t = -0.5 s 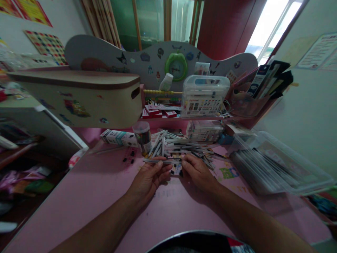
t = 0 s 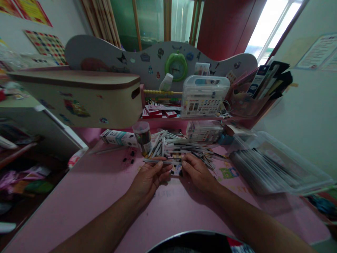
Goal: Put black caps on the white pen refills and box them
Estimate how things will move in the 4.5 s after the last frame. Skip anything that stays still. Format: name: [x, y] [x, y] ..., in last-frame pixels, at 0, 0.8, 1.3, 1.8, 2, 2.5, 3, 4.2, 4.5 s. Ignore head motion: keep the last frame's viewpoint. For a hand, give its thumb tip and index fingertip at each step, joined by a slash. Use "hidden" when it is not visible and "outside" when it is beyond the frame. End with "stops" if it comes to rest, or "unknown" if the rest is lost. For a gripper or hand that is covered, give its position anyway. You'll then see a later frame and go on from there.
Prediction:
white pen barrel: [163, 162] [157, 175] [166, 171] [174, 173] [176, 172] [176, 173] [176, 173] [275, 145] [269, 157]
left hand: [163, 163]/[163, 159] [161, 159]/[162, 161] [170, 167]/[173, 168] [175, 176]/[179, 178] [176, 176]/[179, 178] [179, 177]/[180, 183] [179, 178]/[182, 181] [181, 193]/[183, 191] [180, 193]/[182, 191]

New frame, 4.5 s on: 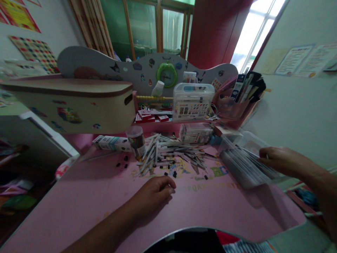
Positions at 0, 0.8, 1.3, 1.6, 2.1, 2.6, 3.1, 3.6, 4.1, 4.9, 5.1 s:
white pen barrel: hidden hidden hidden hidden hidden [145, 160] [147, 162] [149, 163] [153, 162] [162, 165] [162, 165]
thin pen refill: hidden hidden hidden hidden [168, 160] [171, 159] [180, 147] [178, 151] [176, 155] [174, 161] hidden
left hand: [173, 193]/[175, 191] [173, 194]/[174, 198] [171, 195]/[174, 199] [172, 196]/[174, 200] [142, 157]/[145, 154] [146, 164]/[148, 159] [149, 161]/[155, 159] [151, 161]/[156, 161] [156, 167]/[160, 164] [159, 171]/[164, 166] [159, 171]/[164, 166]
right hand: [258, 158]/[263, 165] [194, 166]/[194, 170] [177, 162]/[174, 162] [178, 162]/[174, 161] [179, 161]/[175, 161] [181, 157]/[181, 157] [195, 142]/[196, 143] [197, 141]/[198, 143] [191, 144]/[192, 146] [177, 161]/[177, 159] [176, 160]/[175, 160]

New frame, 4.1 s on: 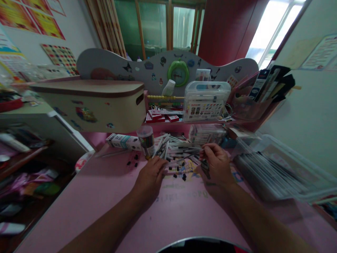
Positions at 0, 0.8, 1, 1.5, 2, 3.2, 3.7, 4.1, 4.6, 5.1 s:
white pen barrel: [162, 162] [171, 167] [172, 167] [169, 166] [170, 166] [172, 167] [172, 167] [172, 167] [172, 167] [157, 156]
thin pen refill: [187, 157] [184, 164] hidden hidden hidden hidden hidden hidden hidden hidden
small black pen cap: [184, 175] [184, 175] [184, 175] [184, 175] [188, 164] [187, 166] hidden hidden hidden hidden
left hand: [165, 168]/[170, 166] [168, 172]/[173, 168] [168, 173]/[173, 168] [166, 169]/[170, 165] [168, 170]/[172, 167] [168, 172]/[172, 167] [168, 172]/[172, 167] [168, 172]/[172, 167] [168, 173]/[172, 168] [162, 160]/[163, 160]
right hand: [203, 147]/[203, 149] [187, 164]/[187, 162] [187, 163]/[186, 163] [186, 177]/[180, 180] [189, 164]/[186, 162] [189, 170]/[186, 165] unknown

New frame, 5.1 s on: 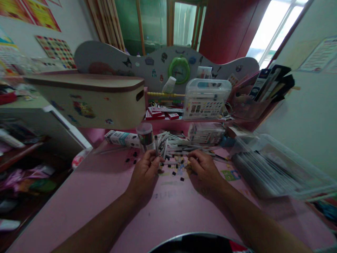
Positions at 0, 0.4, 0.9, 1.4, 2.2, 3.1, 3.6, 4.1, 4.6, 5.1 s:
white pen barrel: [156, 153] [154, 156] [157, 160] [157, 158] [162, 161] [164, 163] [164, 163] [163, 163] [165, 166] [263, 127]
left hand: [162, 158]/[162, 157] [164, 161]/[159, 158] [164, 157]/[163, 160] [157, 156]/[159, 156] [163, 159]/[163, 159] [166, 158]/[167, 162] [166, 159]/[167, 161] [166, 159]/[168, 162] [173, 168]/[172, 166] [166, 160]/[163, 158]
right hand: [189, 160]/[185, 160] [182, 166]/[175, 161] [185, 163]/[182, 161] [184, 165]/[178, 164] [182, 169]/[174, 169] [178, 177]/[177, 182] [180, 175]/[176, 179] [178, 177]/[177, 182] [179, 174]/[175, 176] [269, 147]/[268, 151]

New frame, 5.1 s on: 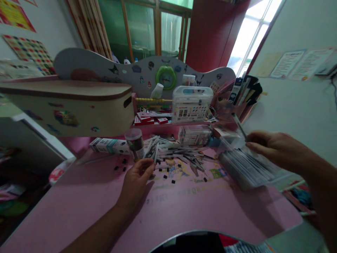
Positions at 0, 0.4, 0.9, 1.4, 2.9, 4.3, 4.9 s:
white pen barrel: [241, 128] [242, 152] hidden hidden hidden hidden hidden
right hand: [246, 145]/[246, 148] [248, 164]/[255, 171] [246, 145]/[248, 151] [182, 153]/[181, 156] [179, 160]/[174, 160] [201, 151]/[199, 149] [202, 151]/[200, 150]

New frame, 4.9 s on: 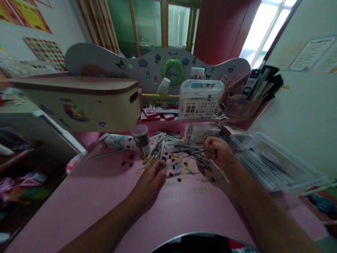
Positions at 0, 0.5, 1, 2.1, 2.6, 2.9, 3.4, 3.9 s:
thin pen refill: [190, 156] [184, 164] hidden hidden hidden hidden hidden hidden
right hand: [210, 150]/[208, 148] [189, 160]/[190, 161] [187, 152]/[190, 157] [187, 161]/[185, 160] [188, 162]/[185, 161] [189, 163]/[185, 162] [184, 160]/[190, 168] [183, 162]/[187, 168]

